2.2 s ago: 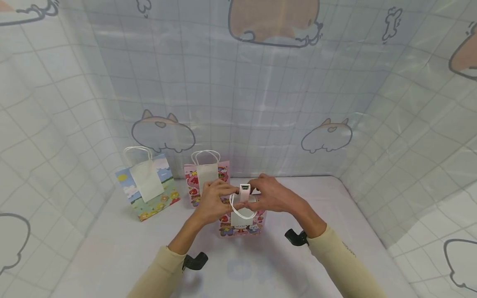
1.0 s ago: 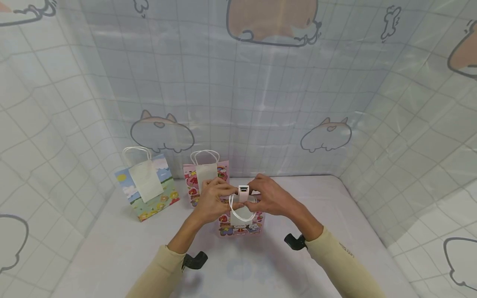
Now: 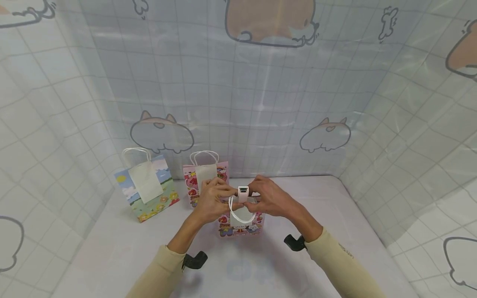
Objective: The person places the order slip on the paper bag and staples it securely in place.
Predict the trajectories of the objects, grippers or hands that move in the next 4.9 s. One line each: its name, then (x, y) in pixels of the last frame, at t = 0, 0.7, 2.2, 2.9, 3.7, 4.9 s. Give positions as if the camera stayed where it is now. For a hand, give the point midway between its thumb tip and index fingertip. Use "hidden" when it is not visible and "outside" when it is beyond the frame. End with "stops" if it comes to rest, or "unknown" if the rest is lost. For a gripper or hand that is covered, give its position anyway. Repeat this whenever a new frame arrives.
small pink stapler: (243, 194) (244, 195) (248, 187) (269, 178) (287, 199) (281, 236)
pink cartoon paper bag with order slip: (241, 219) (241, 219) (241, 217) (241, 215) (240, 207) (247, 199)
left hand: (234, 201) (234, 201) (226, 198) (220, 213) (218, 210) (223, 203)
right hand: (239, 203) (238, 203) (237, 189) (261, 176) (282, 200) (277, 238)

